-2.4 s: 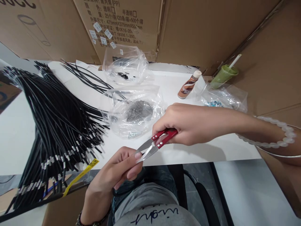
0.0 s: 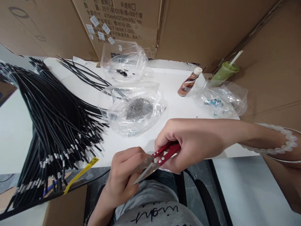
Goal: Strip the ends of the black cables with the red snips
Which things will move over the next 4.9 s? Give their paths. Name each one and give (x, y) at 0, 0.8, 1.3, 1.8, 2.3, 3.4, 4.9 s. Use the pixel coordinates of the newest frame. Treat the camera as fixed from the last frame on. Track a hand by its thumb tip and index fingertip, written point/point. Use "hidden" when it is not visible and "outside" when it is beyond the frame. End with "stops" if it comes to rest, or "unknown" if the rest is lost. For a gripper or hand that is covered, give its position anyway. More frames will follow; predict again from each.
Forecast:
red snips: (159, 160) (158, 151) (157, 153) (182, 147) (187, 153) (186, 147) (169, 147)
black cable: (147, 168) (152, 167) (151, 167) (152, 163) (153, 164) (153, 159) (148, 153)
left hand: (141, 161)/(148, 176) (142, 160)/(154, 169) (143, 162)/(154, 172) (142, 161)/(154, 164) (143, 164)/(155, 164) (144, 161)/(152, 162) (140, 156)/(146, 152)
right hand: (169, 168)/(180, 164) (164, 171)/(167, 166) (163, 169)/(169, 168) (180, 158)/(181, 148) (183, 162)/(189, 155) (180, 154)/(188, 152) (169, 151)/(174, 156)

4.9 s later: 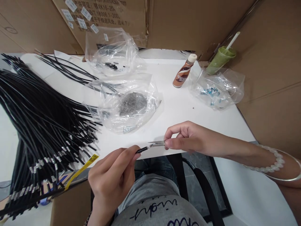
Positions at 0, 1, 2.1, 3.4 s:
red snips: (162, 143) (161, 142) (137, 84) (132, 99)
black cable: (141, 150) (137, 145) (123, 111) (115, 117)
left hand: (132, 154)/(138, 150) (132, 150)/(136, 146) (121, 113)/(127, 113) (110, 121)/(117, 118)
right hand: (161, 147)/(168, 151) (164, 144)/(164, 135) (128, 90)/(141, 89) (125, 109)/(132, 119)

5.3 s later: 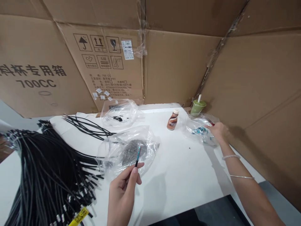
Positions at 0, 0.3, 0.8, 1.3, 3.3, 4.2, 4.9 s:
red snips: (211, 123) (198, 133) (149, 170) (152, 152) (144, 176) outside (144, 166)
black cable: (136, 165) (137, 166) (130, 175) (138, 180) (126, 181) (120, 191) (131, 188)
left hand: (137, 168)/(141, 169) (139, 170)/(143, 172) (130, 179)/(133, 172) (140, 184)/(147, 185) (129, 181)/(128, 203) unknown
right hand: (207, 123)/(214, 126) (187, 127)/(188, 134) (149, 165)/(135, 155) (138, 158)/(137, 158) (123, 185)/(125, 184) (121, 219)/(112, 200) (131, 179)/(131, 186)

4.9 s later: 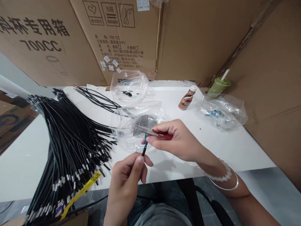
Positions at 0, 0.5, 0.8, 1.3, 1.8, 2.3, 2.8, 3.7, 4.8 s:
red snips: (159, 134) (168, 136) (169, 141) (161, 143) (138, 165) (151, 170) (152, 177) (161, 177) (168, 169)
black cable: (144, 151) (148, 157) (148, 157) (151, 163) (159, 189) (138, 153) (141, 159) (138, 163) (127, 157)
left hand: (144, 154)/(152, 168) (148, 158)/(153, 177) (148, 159)/(152, 177) (150, 165)/(154, 185) (162, 189)/(153, 215) (136, 166)/(140, 156) (139, 167)/(147, 161) (136, 166)/(136, 189) (127, 161)/(137, 175)
right hand: (145, 143)/(145, 149) (150, 146)/(150, 148) (152, 149)/(153, 148) (158, 154)/(158, 158) (147, 182)/(149, 190) (156, 148)/(148, 144) (165, 164)/(156, 150) (159, 158)/(155, 154) (154, 171)/(155, 157)

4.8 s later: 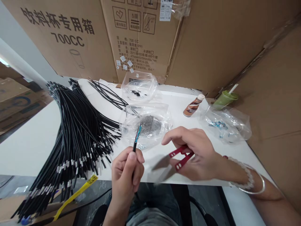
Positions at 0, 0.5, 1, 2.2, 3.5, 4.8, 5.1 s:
red snips: (175, 161) (162, 151) (156, 153) (154, 141) (150, 112) (152, 110) (159, 107)
black cable: (135, 148) (135, 151) (135, 152) (138, 141) (143, 138) (147, 128) (141, 124)
left hand: (135, 151)/(142, 165) (136, 154)/(145, 163) (135, 156)/(145, 161) (138, 144)/(146, 153) (146, 119)/(147, 123) (147, 129)/(141, 137) (143, 124)/(144, 133)
right hand: (162, 160)/(164, 149) (156, 163)/(164, 161) (151, 159)/(158, 165) (153, 141)/(161, 152) (143, 114)/(145, 115) (148, 117)/(148, 116) (152, 109)/(152, 110)

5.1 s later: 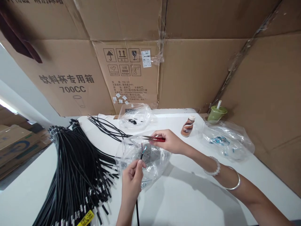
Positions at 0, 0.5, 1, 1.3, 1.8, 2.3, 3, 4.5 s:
red snips: (155, 139) (147, 159) (152, 163) (157, 166) (200, 129) (227, 130) (158, 157) (132, 213)
black cable: (141, 159) (139, 160) (141, 160) (145, 161) (112, 174) (134, 160) (142, 163) outside
left hand: (142, 160)/(145, 169) (143, 158)/(144, 164) (140, 158)/(142, 164) (143, 163)/(141, 168) (111, 179)/(106, 192) (135, 166)/(132, 174) (141, 168)/(147, 176) (46, 182)/(61, 187)
right hand: (149, 144)/(149, 143) (149, 149)/(148, 151) (149, 153)/(155, 155) (154, 154)/(163, 157) (198, 125)/(198, 123) (226, 128)/(229, 131) (144, 166)/(141, 165) (116, 225)/outside

